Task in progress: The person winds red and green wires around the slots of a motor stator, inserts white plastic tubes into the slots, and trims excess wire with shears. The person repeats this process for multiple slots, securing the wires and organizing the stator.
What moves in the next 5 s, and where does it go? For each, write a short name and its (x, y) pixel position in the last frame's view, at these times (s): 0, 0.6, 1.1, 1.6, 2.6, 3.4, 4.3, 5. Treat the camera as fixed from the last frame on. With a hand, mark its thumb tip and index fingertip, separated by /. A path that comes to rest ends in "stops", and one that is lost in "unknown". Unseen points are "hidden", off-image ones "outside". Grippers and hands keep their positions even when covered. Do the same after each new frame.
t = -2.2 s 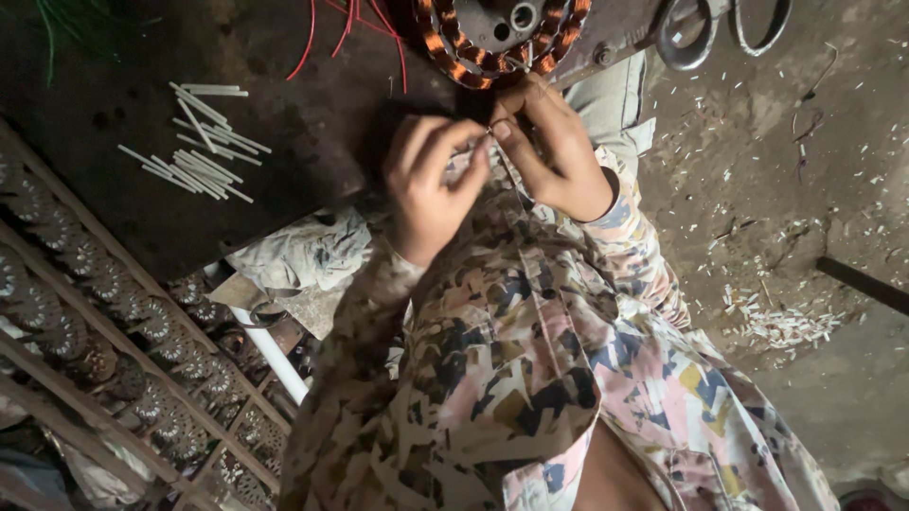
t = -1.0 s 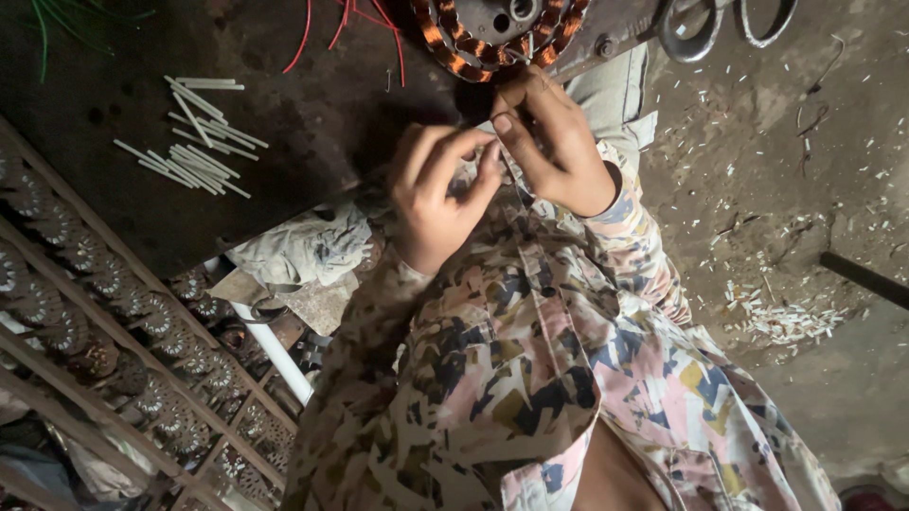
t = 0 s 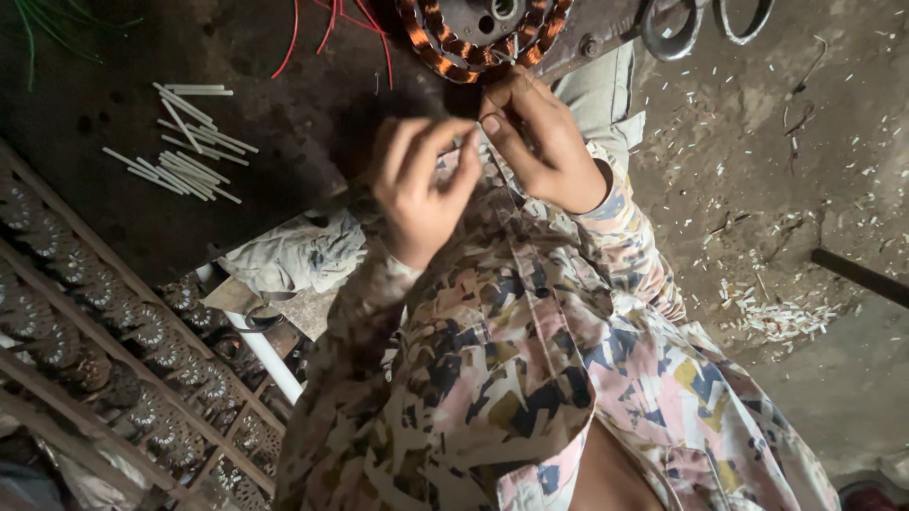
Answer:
large metal shears: (704, 10) (704, 10) (704, 10) outside (697, 60) (580, 223) (585, 220) (715, 13)
red lead wire: (483, 118) hidden hidden (463, 127) (498, 123) stops
left hand: (471, 136)/(463, 124) (489, 138)/(480, 131) (472, 142)/(462, 138) (444, 150)/(439, 136) (476, 132)/(471, 123) (471, 158)/(467, 142) (476, 160)/(471, 146) (474, 133)/(469, 120)
right hand: (492, 124)/(491, 116) (508, 154)/(499, 133) (494, 160)/(493, 145) (645, 66)/(693, 22) (662, 110)/(684, 118) (580, 278)/(605, 239) (576, 265)/(605, 236) (685, 56)/(691, 67)

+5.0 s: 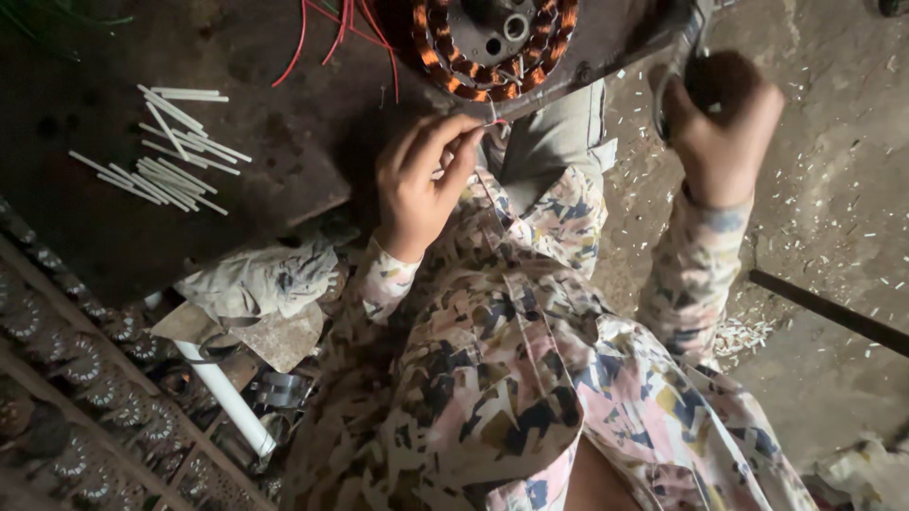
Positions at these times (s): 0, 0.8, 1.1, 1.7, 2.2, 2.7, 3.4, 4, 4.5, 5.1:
large metal shears: (693, 35) (719, 8) stops
red lead wire: (498, 124) (515, 123) (505, 125) (519, 241) (525, 122) (525, 121) (533, 125) (551, 136) (543, 128) (530, 132)
left hand: (475, 133)/(472, 119) (477, 136)/(503, 114) (476, 122)/(475, 103) (482, 127)/(479, 111) (474, 114)/(507, 95) (491, 114)/(516, 104) (504, 130)/(513, 114) (514, 136)/(520, 118) stops
right hand: (665, 74)/(669, 84) (512, 132)/(526, 112) (511, 141)/(519, 110) (503, 127)/(502, 131) (543, 140)/(553, 132) (544, 127)/(555, 121) (557, 127)/(564, 116) (587, 147)/(597, 126) (581, 138)/(597, 130) (544, 146)/(568, 128)

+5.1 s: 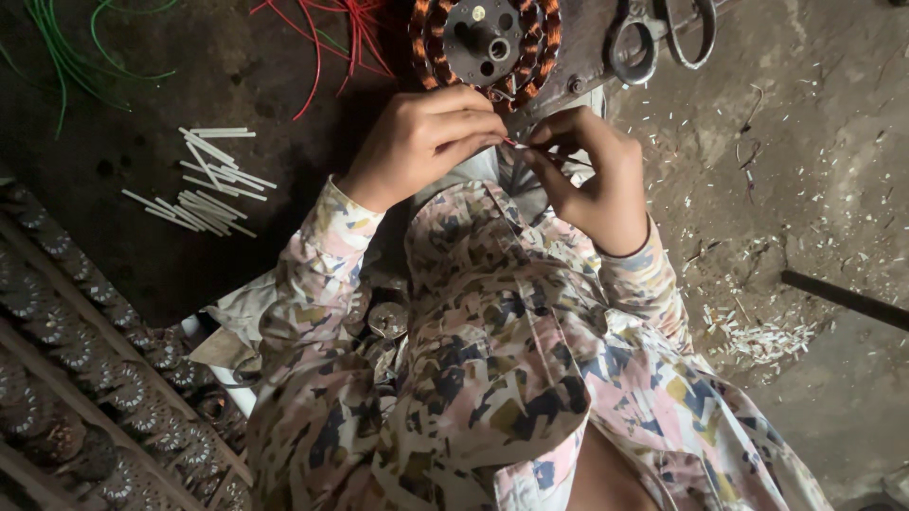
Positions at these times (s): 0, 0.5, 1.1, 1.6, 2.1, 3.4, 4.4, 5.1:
red lead wire: (511, 142) (538, 146) (552, 164) (552, 166) (525, 150) (427, 288) stops
white plastic tube: (520, 145) (519, 141) (523, 147) (521, 143) (512, 132) (459, 123) stops
red lead wire: hidden hidden hidden hidden hidden (274, 73) (539, 171) (436, 214)
white plastic tube: hidden hidden hidden hidden hidden hidden (195, 152) (340, 163)
left hand: (495, 142)/(500, 125) (497, 139)/(495, 126) (487, 132)/(496, 119) (496, 137)/(498, 121) (488, 130)/(502, 96) (289, 102)/(252, 58) (208, 147)/(184, 141) (354, 189)/(359, 161)
right hand: (527, 154)/(546, 136) (517, 147)/(539, 131) (533, 163)/(542, 145) (542, 164)/(552, 156) (535, 156)/(547, 158) (645, 160)/(635, 154) (524, 231)/(537, 205) (476, 228)/(486, 232)

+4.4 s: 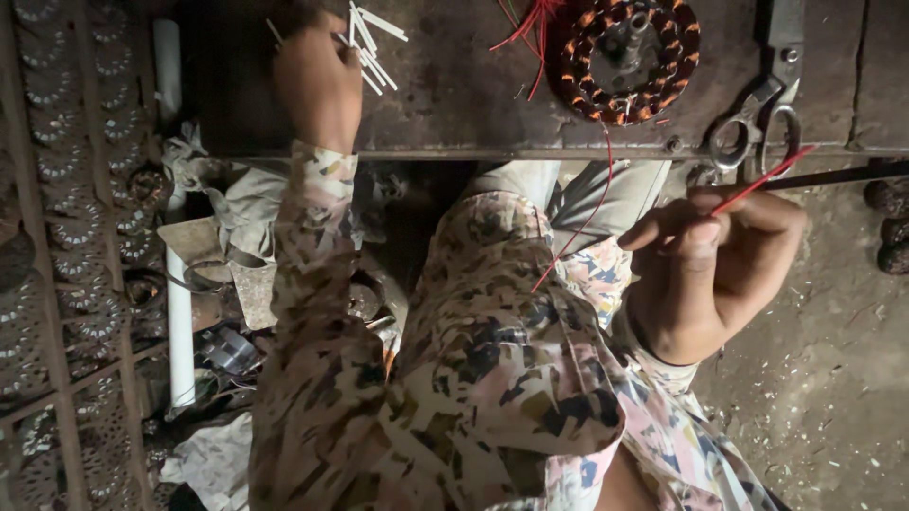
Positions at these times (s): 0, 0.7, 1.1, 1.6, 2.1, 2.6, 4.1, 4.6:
red lead wire: (753, 186) (616, 186) (628, 186) (658, 212) (688, 363) hidden (734, 323) (708, 230)
white plastic tube: (342, 40) (580, 98) (595, 99) (639, 169) hidden hidden hidden hidden
left hand: (354, 42)/(340, 24) (579, 126)/(593, 105) (593, 135)/(606, 112) (624, 201)/(644, 170) (707, 341)/(752, 339) outside (761, 301)/(802, 294) (723, 237)/(744, 223)
right hand: (713, 229)/(717, 217) (628, 217)/(635, 225) (638, 221)/(646, 229) (653, 213)/(683, 197) (724, 289)/(762, 288) (758, 483)/(760, 461) (726, 299)/(696, 280) (694, 254)/(692, 240)

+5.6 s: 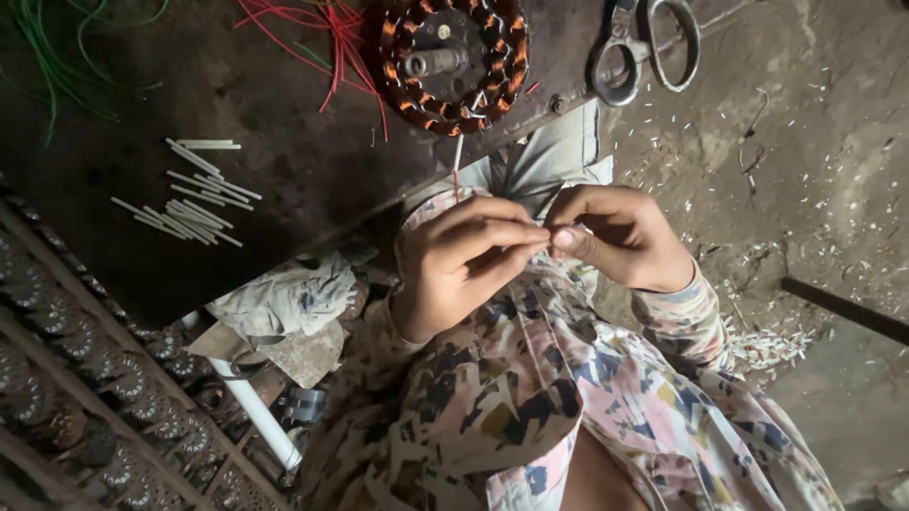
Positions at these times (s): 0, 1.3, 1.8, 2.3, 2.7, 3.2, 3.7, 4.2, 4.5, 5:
round motor stator with copper coils: (453, 60) (453, 60) (453, 60) (449, 73) (482, 54) (479, 71) (500, 75) stops
red lead wire: (548, 236) hidden (566, 246) (566, 238) (535, 204) (499, 166) (497, 158) (506, 154) stops
left hand: (534, 243)/(540, 225) (525, 248)/(524, 233) (404, 161)/(388, 156) (454, 166)/(428, 115) (452, 139)/(437, 106) (448, 147)/(441, 138) (414, 177)/(412, 163) (393, 201)/(381, 178) (479, 185)/(450, 136) (471, 145)/(461, 134)
right hand: (560, 236)/(556, 236) (545, 253)/(541, 251) (574, 267)/(570, 253) (579, 244)/(575, 236) (575, 236)/(573, 225) (516, 185)/(528, 178) (517, 170)/(525, 165) (521, 166)/(536, 161) (527, 161)/(537, 155) (526, 167)/(538, 165)

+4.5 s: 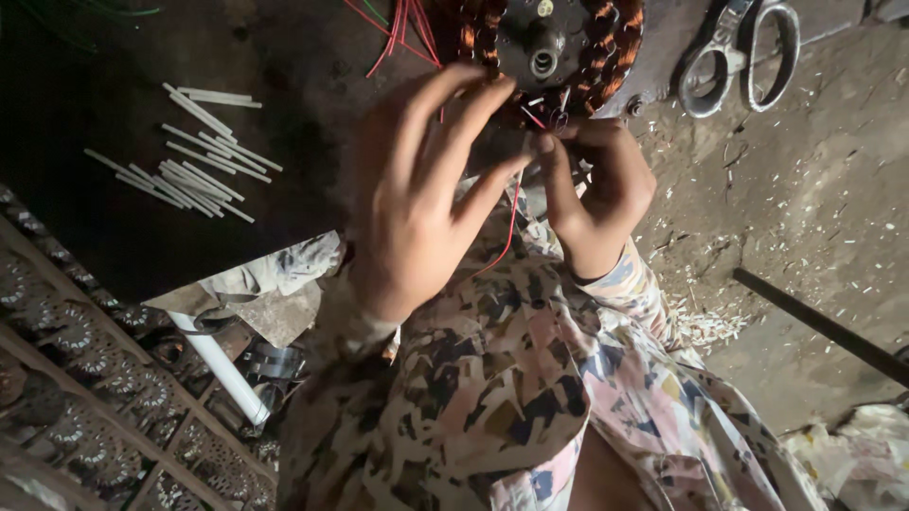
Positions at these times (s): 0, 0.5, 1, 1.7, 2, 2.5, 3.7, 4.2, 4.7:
left hand: (510, 162)/(489, 101) (498, 113)/(490, 98) (504, 138)/(502, 120) (519, 130)/(526, 109) (512, 125)/(516, 105) (520, 133)/(522, 114) (517, 151)/(516, 133) (522, 138)/(514, 122) (516, 109)/(512, 95)
right hand: (553, 138)/(565, 132) (552, 145)/(566, 144) (541, 140)/(560, 134) (546, 133)/(557, 122) (532, 132)/(541, 110) (547, 132)/(539, 111) (537, 120)/(547, 112) stops

